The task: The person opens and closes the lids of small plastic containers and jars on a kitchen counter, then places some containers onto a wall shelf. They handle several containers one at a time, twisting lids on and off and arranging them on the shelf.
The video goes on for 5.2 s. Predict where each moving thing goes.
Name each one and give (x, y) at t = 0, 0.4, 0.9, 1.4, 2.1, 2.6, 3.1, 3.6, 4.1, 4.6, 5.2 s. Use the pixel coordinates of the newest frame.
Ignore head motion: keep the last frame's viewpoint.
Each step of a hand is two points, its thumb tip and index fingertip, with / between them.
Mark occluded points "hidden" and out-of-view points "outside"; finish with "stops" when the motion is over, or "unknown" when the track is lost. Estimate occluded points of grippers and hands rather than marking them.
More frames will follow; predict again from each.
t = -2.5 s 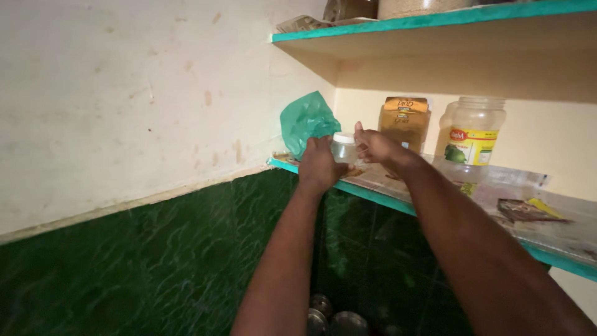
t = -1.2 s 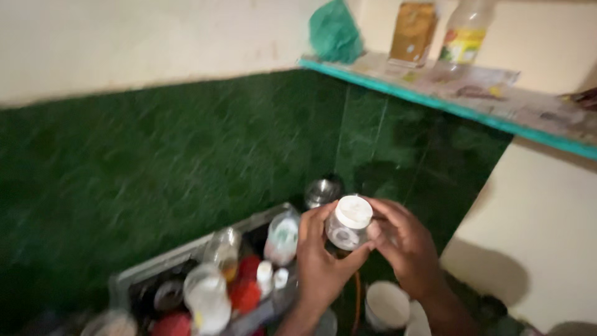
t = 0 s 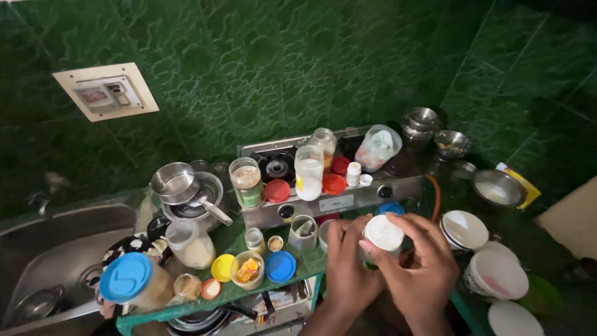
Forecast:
small clear plastic jar: (379, 250) (333, 246) (295, 232) (286, 236) hidden hidden (262, 230) (266, 226) (266, 231) (266, 230) (274, 231)
small white screw lid: (383, 232) (335, 228) (287, 216) (278, 217) (267, 221) (251, 224) (249, 213) (257, 210) (260, 216) (262, 214) (275, 217)
left hand: (388, 254)/(368, 217) (349, 243)/(323, 215) (306, 230)/(279, 210) (302, 236)/(275, 211) (286, 236)/(262, 211) (279, 248)/(267, 216) (275, 231)/(261, 204) (284, 229)/(263, 201) (287, 234)/(265, 205) (286, 233)/(266, 203) (293, 234)/(273, 208)
right hand: (371, 243)/(393, 215) (325, 243)/(347, 210) (268, 223)/(292, 207) (262, 223)/(283, 205) (246, 220)/(277, 216) (235, 226)/(252, 219) (235, 225)/(248, 198) (250, 226)/(272, 194) (254, 233)/(278, 203) (258, 233)/(278, 202) (298, 219)/(308, 191)

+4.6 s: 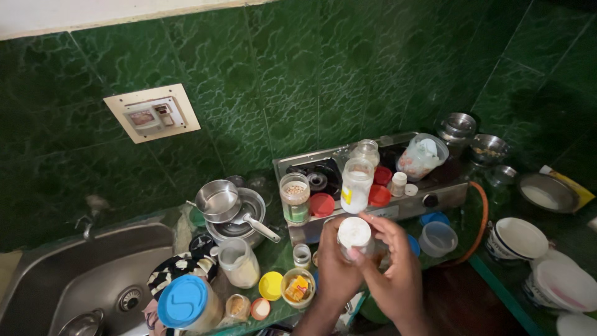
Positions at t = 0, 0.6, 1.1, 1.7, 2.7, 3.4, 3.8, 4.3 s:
small clear plastic jar: (355, 248) (359, 249) (373, 246) (417, 254) (460, 276) (403, 252) (363, 220) (339, 208)
small white screw lid: (354, 232) (358, 234) (375, 230) (420, 236) (468, 260) (402, 236) (362, 204) (337, 193)
left hand: (378, 251)/(352, 220) (380, 251)/(355, 224) (400, 249)/(365, 220) (446, 253)/(408, 223) (478, 272)/(448, 248) (423, 249)/(391, 227) (381, 217)/(353, 198) (356, 208)/(333, 189)
right hand: (354, 252)/(371, 219) (383, 234)/(393, 205) (370, 245)/(395, 212) (421, 253)/(440, 215) (453, 275)/(487, 237) (389, 252)/(418, 213) (351, 221)/(379, 185) (328, 209)/(355, 179)

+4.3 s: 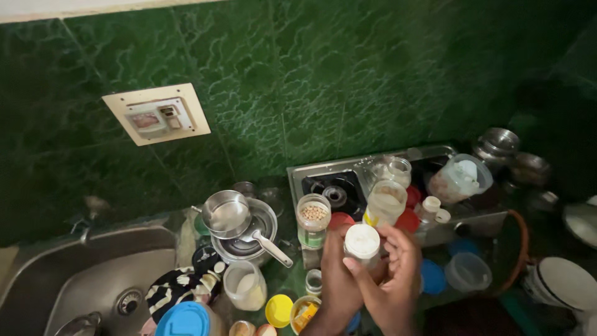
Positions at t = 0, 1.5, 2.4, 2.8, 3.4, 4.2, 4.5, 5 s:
small clear plastic jar: (362, 258) (376, 272) (381, 312) (380, 314) (392, 312) (394, 326) outside outside
small white screw lid: (362, 241) (378, 259) (388, 303) (391, 299) (408, 285) (468, 304) (451, 317) outside
left hand: (384, 260)/(356, 232) (400, 276)/(368, 243) (410, 317)/(375, 281) (409, 316)/(374, 283) (420, 322)/(386, 288) outside/(381, 303) outside/(361, 326) outside
right hand: (350, 260)/(386, 226) (361, 276)/(399, 235) (369, 314)/(393, 284) (380, 308)/(397, 278) (411, 291)/(410, 267) (489, 297)/(464, 291) (469, 304)/(439, 301) (367, 327)/(347, 325)

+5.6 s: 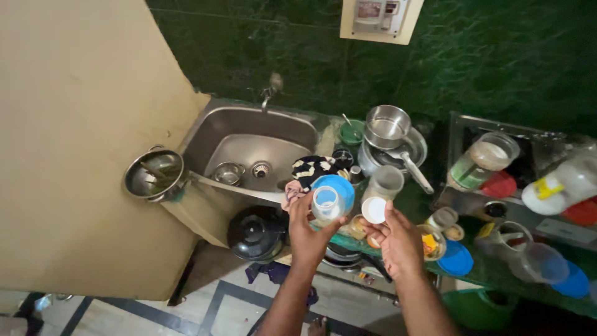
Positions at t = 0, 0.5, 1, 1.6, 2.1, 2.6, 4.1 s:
small clear plastic jar: (326, 204) (315, 191) (318, 191) (326, 194) (326, 194) (326, 194) hidden
small white screw lid: (375, 209) (344, 193) (342, 196) (348, 196) (348, 196) (348, 196) hidden
left hand: (343, 220)/(316, 191) (326, 205)/(306, 180) (328, 204)/(308, 175) (325, 189)/(297, 164) (384, 209)/(371, 185) (584, 308)/(567, 263) outside
right hand: (391, 206)/(376, 208) (354, 191)/(353, 191) (353, 194)/(353, 194) (364, 190)/(364, 188) (409, 209)/(402, 200) (592, 316)/(577, 294) outside

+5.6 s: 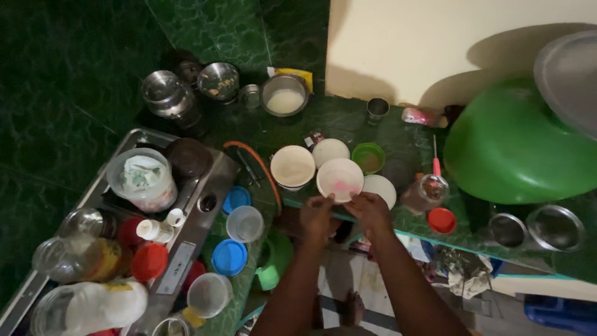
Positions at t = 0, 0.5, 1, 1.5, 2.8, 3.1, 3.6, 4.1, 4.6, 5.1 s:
white plastic tub with pink scoop: (340, 180) (348, 194) (344, 195) (275, 238) (305, 265) (335, 249) (333, 248) (329, 243) (327, 251) (325, 256)
round white tub lid: (380, 191) (380, 191) (380, 191) (380, 191) (380, 191) (380, 191) (380, 191) (374, 202) stops
left hand: (332, 197)/(328, 202) (339, 211)/(335, 213) (319, 215)/(327, 189) (238, 260)/(257, 223) (287, 290)/(295, 259) (311, 267)/(328, 241) (309, 253)/(324, 232) (307, 246)/(321, 226) (305, 255)/(318, 234) (302, 261)/(315, 239)
right hand: (354, 195)/(351, 197) (361, 208)/(358, 207) (374, 201)/(369, 197) (309, 234)/(300, 228) (369, 238)/(368, 235) (390, 219)/(387, 216) (380, 216)/(375, 214) (376, 213)/(373, 210) (376, 207)/(373, 205) (375, 212)/(373, 210)

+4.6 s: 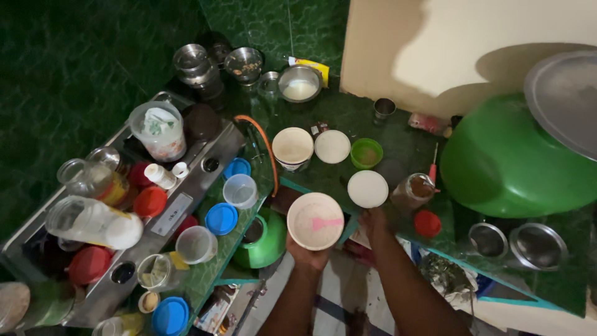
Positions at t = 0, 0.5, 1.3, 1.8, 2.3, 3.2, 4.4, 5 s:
white plastic tub with pink scoop: (315, 222) (312, 227) (305, 229) (286, 217) (245, 241) (270, 292) (227, 302) (230, 295)
round white tub lid: (368, 189) (365, 188) (355, 202) (314, 249) outside outside outside outside
left hand: (292, 221)/(308, 204) (289, 226)/(305, 208) (281, 229)/(302, 211) (253, 227)/(277, 206) (199, 258)/(235, 218) (221, 313)/(256, 260) (188, 307)/(221, 265) (195, 302)/(224, 263)
right hand: (370, 194)/(368, 192) (369, 199)/(367, 198) (366, 202)/(363, 201) (335, 207)/(334, 196) (267, 274)/(266, 282) outside/(270, 317) outside/(198, 290) outside/(194, 281)

